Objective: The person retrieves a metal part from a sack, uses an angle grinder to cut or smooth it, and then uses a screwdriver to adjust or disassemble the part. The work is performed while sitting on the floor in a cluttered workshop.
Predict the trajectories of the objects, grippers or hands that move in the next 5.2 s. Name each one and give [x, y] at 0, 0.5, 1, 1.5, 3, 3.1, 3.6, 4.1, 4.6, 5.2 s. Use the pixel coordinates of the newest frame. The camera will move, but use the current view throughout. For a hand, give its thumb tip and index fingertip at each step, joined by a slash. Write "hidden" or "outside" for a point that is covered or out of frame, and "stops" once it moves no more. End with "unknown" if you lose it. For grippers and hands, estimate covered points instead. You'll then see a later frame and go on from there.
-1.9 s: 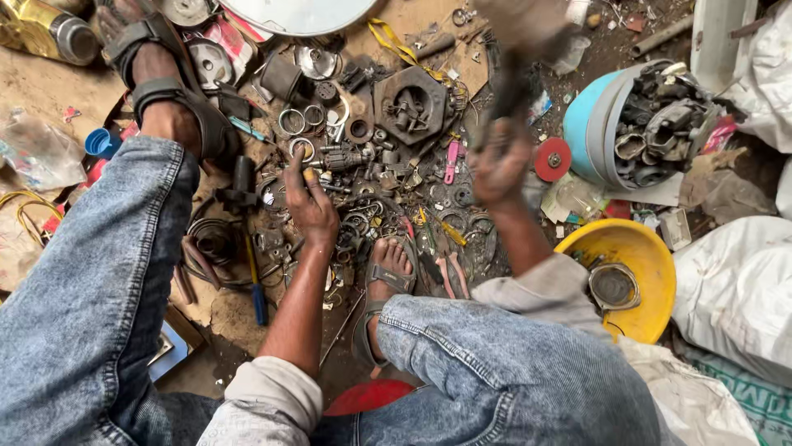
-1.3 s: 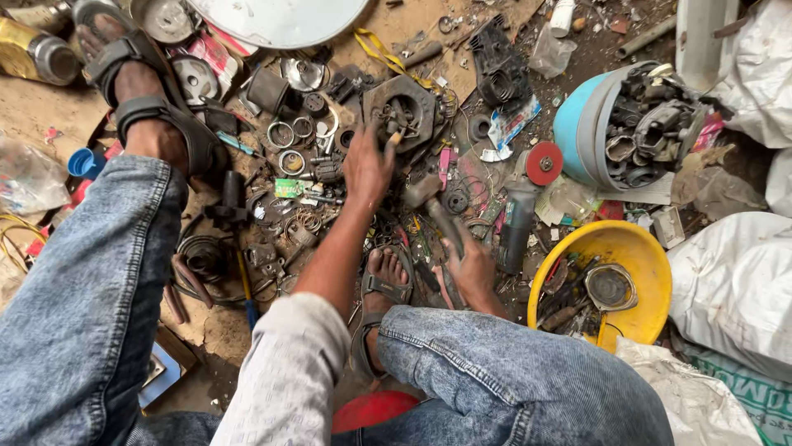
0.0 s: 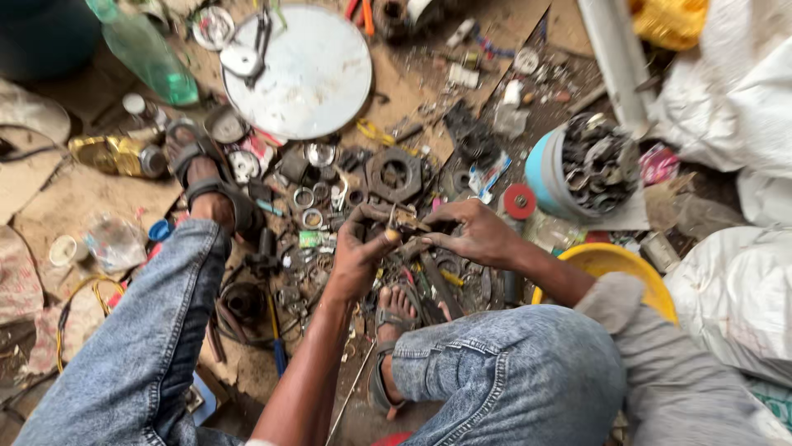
small cast metal housing: [401, 222] [379, 361] [318, 379] [298, 347] [313, 376] [315, 373] [286, 350] [288, 358] [260, 402] [270, 436]
flat metal strip: [420, 228] [416, 315] [391, 348] [397, 285] hidden hidden hidden hidden hidden hidden
yellow-handled screwdriver: hidden hidden hidden hidden hidden hidden hidden hidden [477, 289] [385, 415]
left hand: [396, 233]/[388, 215] [397, 334]/[392, 290] [359, 365]/[353, 330] [337, 359]/[325, 322] [328, 388]/[313, 349] [325, 396]/[309, 354] [323, 380]/[305, 345] [334, 388]/[312, 356] [343, 406]/[309, 357] [356, 422]/[333, 386]
right hand: [424, 243]/[420, 228] [438, 327]/[421, 309] [406, 354]/[394, 341] [408, 293]/[408, 273] [476, 210]/[471, 186] [550, 183]/[548, 177] [608, 185]/[602, 177] [429, 289]/[425, 282] [476, 297]/[469, 282] [406, 440]/[364, 422]

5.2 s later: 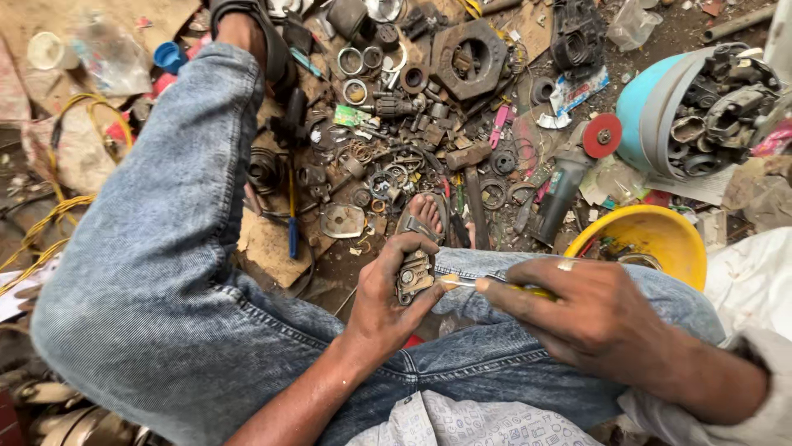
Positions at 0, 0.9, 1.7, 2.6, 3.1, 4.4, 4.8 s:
small cast metal housing: [416, 274] [426, 289] [425, 288] [422, 283] [427, 267] [412, 282] [416, 283]
yellow-handled screwdriver: [501, 286] [482, 293] [481, 291] [476, 288] [493, 262] [463, 297] [466, 303]
left hand: [446, 287]/[431, 247] [449, 300]/[441, 263] [448, 296]/[442, 266] [445, 295]/[439, 265] [436, 267]/[446, 246] [389, 240]/[423, 276] [401, 244]/[427, 280]
right hand: [517, 315]/[481, 287] [502, 315]/[471, 288] [496, 301]/[475, 282] [480, 297]/[465, 280] [482, 287]/[472, 258] [482, 316]/[449, 282] [464, 315]/[442, 291]

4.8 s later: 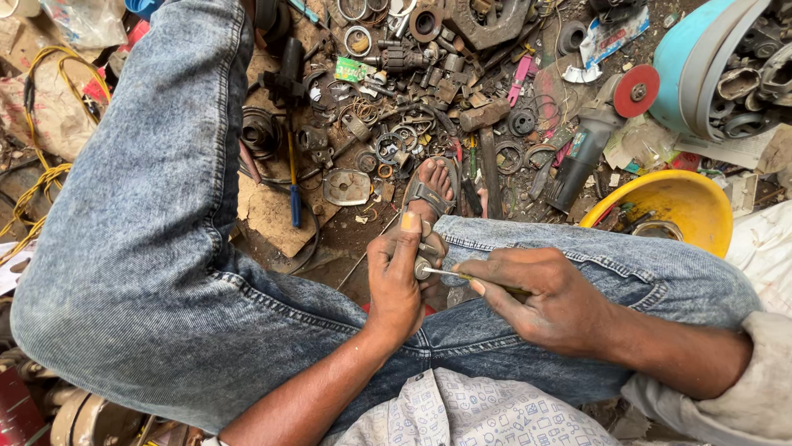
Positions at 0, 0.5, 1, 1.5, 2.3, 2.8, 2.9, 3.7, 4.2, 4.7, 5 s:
small cast metal housing: [426, 259] [432, 265] [421, 246] [422, 262] [431, 270] [436, 280] [435, 284] [437, 262] [432, 262] [437, 268] [435, 269]
yellow-handled screwdriver: [480, 280] [468, 278] [507, 251] [494, 270] [486, 284] [481, 285] [478, 285] [483, 266] stops
left hand: [409, 218]/[437, 255] [418, 227]/[442, 250] [406, 223]/[421, 227] [403, 212]/[429, 256] [420, 243]/[422, 238] [434, 233]/[443, 275] [437, 238]/[443, 278] [420, 216]/[449, 240] [426, 218]/[447, 240] [433, 223]/[444, 265] [434, 225]/[441, 263]
right hand: [477, 293]/[454, 268] [460, 284]/[449, 274] [502, 266]/[495, 243] [504, 288]/[471, 268] [497, 302]/[476, 279] [483, 294]/[475, 275] [481, 296]/[476, 280] [480, 279]/[479, 264] [483, 282]/[477, 261] [477, 285]/[475, 272] [473, 282]/[471, 272]

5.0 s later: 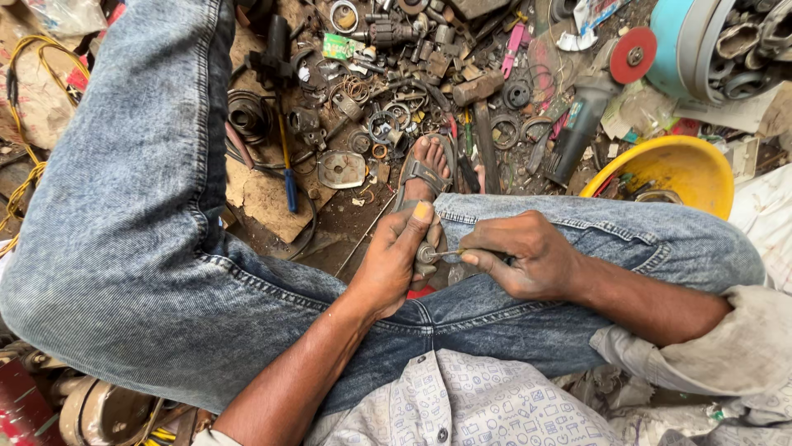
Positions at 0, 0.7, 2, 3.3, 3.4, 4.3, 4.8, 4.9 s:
small cast metal housing: [427, 251] [429, 252] [424, 247] [404, 217] [400, 214] [401, 216] [406, 232] [406, 231]
yellow-handled screwdriver: [474, 251] [475, 250] [467, 254] [475, 221] [459, 233] [437, 247] [450, 258] [450, 257]
left hand: [424, 207]/[433, 245] [425, 211]/[433, 246] [409, 205]/[431, 237] [378, 183]/[403, 202] [369, 184]/[400, 200] [384, 224]/[394, 210] [408, 222]/[399, 214] [408, 223]/[401, 214]
right hand: [465, 263]/[463, 253] [467, 257]/[466, 252] [458, 258]/[471, 274] [458, 229]/[461, 232] [452, 240]/[451, 234] [430, 253]/[422, 260] [448, 262]/[446, 262] [442, 261]/[441, 267]

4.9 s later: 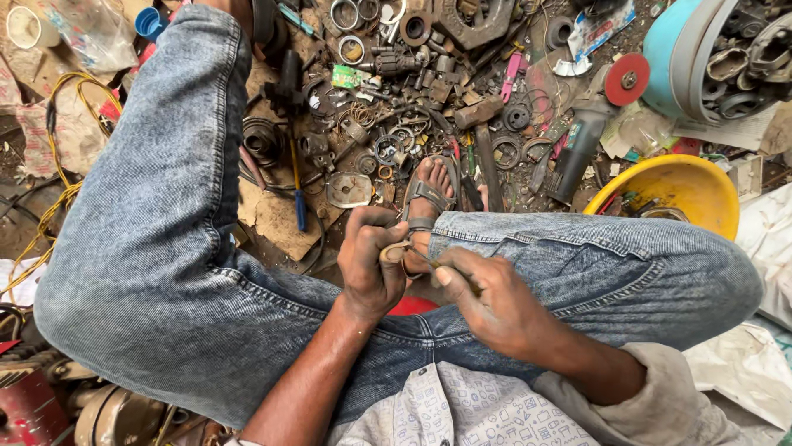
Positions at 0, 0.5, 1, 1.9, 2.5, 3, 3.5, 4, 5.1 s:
small cast metal housing: [402, 247] [401, 240] [402, 251] [409, 230] [374, 211] [412, 239] [402, 241] [401, 252] [425, 261]
yellow-handled screwdriver: [445, 271] [423, 281] [440, 278] [449, 258] [441, 258] [475, 238] [467, 249] [464, 256] [486, 273]
left hand: [403, 238]/[397, 230] [385, 231]/[395, 231] [409, 242]/[395, 240] [398, 202]/[407, 221] [367, 187]/[384, 202] [426, 250]/[423, 219] [348, 206]/[417, 235] [363, 198]/[416, 251] [435, 274]/[437, 269]
right hand: [437, 275]/[437, 281] [426, 279]/[415, 291] [435, 280]/[439, 283] [444, 267]/[444, 257] [439, 264]/[436, 279] [472, 250]/[469, 231] [459, 260]/[453, 243] [465, 268]/[453, 248] [502, 286]/[479, 265]

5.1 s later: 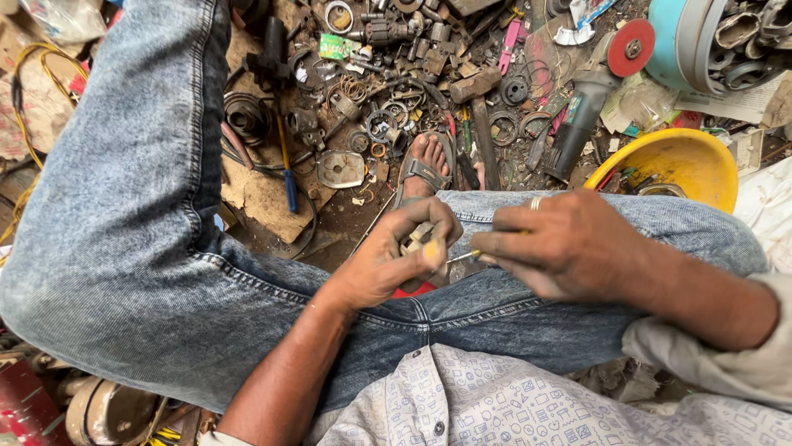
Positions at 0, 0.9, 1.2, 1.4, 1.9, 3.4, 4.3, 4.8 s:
small cast metal housing: [421, 239] [427, 253] [422, 247] [422, 240] [414, 241] [433, 250] [412, 224] [407, 239]
yellow-handled screwdriver: [485, 251] [469, 263] [467, 267] [467, 257] [471, 239] [475, 250] [477, 243] [478, 233]
left hand: [431, 252]/[434, 248] [418, 203]/[431, 241] [409, 203]/[421, 245] [409, 197]/[421, 237] [401, 182]/[419, 229] [448, 267]/[443, 242] [420, 232]/[411, 210] [447, 245]/[453, 211]
right hand: [502, 264]/[478, 243] [482, 278]/[467, 255] [481, 285]/[468, 256] [481, 275]/[470, 251] [469, 256]/[469, 240] [470, 256]/[472, 256] [469, 253]/[481, 266] [486, 250]/[457, 219]

